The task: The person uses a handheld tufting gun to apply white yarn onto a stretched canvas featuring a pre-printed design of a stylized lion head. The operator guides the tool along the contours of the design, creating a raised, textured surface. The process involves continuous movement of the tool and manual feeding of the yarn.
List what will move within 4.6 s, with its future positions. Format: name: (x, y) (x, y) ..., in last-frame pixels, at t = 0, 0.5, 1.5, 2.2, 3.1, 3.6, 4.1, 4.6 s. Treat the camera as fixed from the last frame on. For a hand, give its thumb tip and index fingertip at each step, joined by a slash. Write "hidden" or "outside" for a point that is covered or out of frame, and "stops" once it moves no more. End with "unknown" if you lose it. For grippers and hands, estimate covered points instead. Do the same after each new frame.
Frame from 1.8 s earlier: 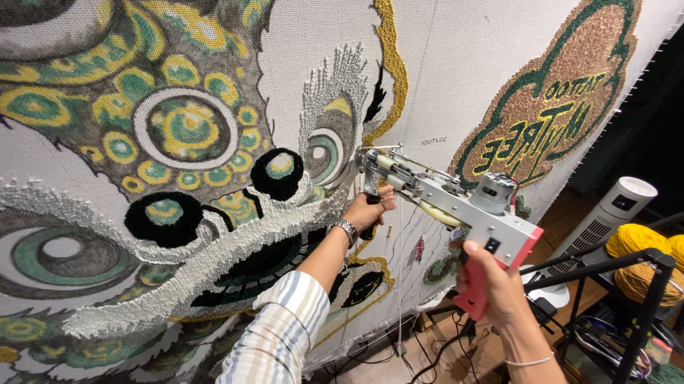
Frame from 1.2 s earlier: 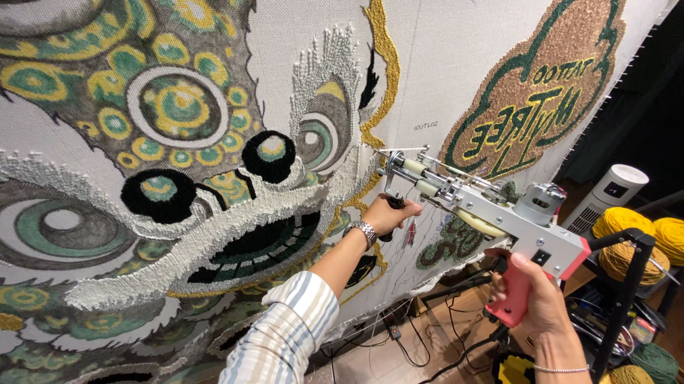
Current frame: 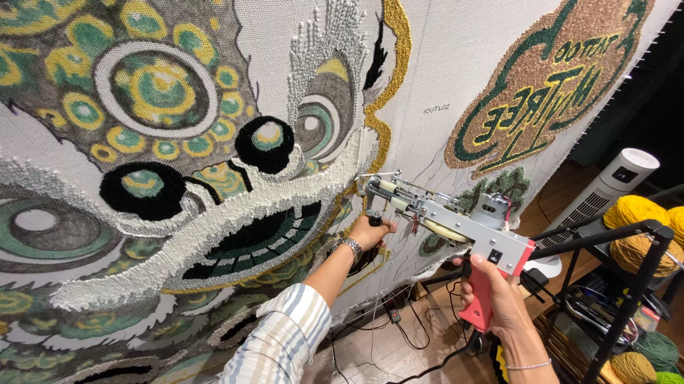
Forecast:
silver and pink tufting gun: (462, 227) (426, 220) (427, 208) (434, 199) (445, 183) (451, 175) (495, 192) (524, 217)
left hand: (391, 226)/(392, 229) (379, 208)/(376, 212) (373, 191)/(371, 196) (375, 183)/(375, 186) (379, 166)/(377, 171) (383, 159)/(381, 163) (419, 186)/(416, 184) (436, 209)/(429, 208)
right hand: (474, 258)/(462, 262) (427, 253)/(432, 257) (426, 241)/(426, 250) (433, 232)/(434, 239) (444, 217)/(445, 224) (453, 211)/(449, 216) (518, 235)/(495, 233) (548, 269)/(525, 262)

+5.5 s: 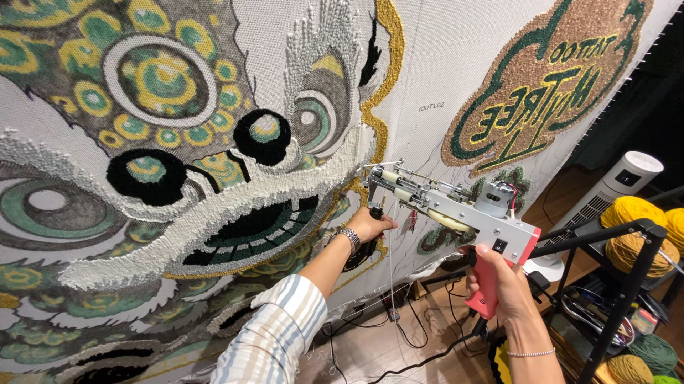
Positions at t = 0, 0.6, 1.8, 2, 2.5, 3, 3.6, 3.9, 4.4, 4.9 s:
silver and pink tufting gun: (465, 217) (442, 204) (425, 196) (428, 192) (429, 188) (435, 179) (440, 172) (450, 172) (511, 189) (509, 214)
left hand: (396, 225)/(392, 227) (385, 204)/(381, 209) (366, 183)/(360, 193) (367, 177)/(363, 188) (367, 174)/(362, 186) (369, 164)/(365, 176) (373, 155)/(367, 169) (383, 158)/(377, 160) (423, 175)/(427, 180) (424, 204)/(424, 196)
right hand: (482, 248)/(472, 251) (450, 234)/(451, 236) (421, 225)/(419, 235) (425, 222)/(422, 232) (425, 218)/(420, 230) (432, 210)/(427, 220) (435, 203)/(431, 214) (449, 205)/(444, 206) (531, 233)/(517, 221) (532, 259)/(522, 249)

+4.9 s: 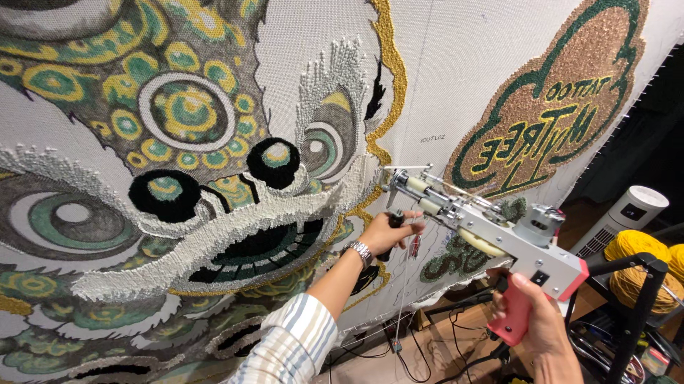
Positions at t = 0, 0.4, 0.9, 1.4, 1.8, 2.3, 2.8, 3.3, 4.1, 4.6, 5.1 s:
silver and pink tufting gun: (497, 237) (473, 252) (461, 246) (451, 240) (435, 231) (411, 226) (417, 222) (422, 216) (430, 200) (438, 192) (455, 193)
left hand: (419, 226)/(420, 219) (398, 247)/(401, 250) (390, 249)/(382, 250) (384, 244)/(378, 249) (378, 225)/(378, 230) (372, 212)/(368, 217) (369, 206)/(367, 214) (371, 199)/(370, 207) (375, 186)/(373, 194) (377, 176)/(377, 180) (394, 183)/(391, 179)
right hand: (517, 280)/(510, 271) (488, 286)/(485, 286) (473, 275)/(472, 278) (462, 266)/(456, 270) (440, 258)/(442, 259) (412, 251)/(423, 245) (416, 246)/(420, 253) (419, 243)/(423, 249) (429, 230)/(433, 237) (435, 221)/(437, 227) (463, 226)/(460, 226)

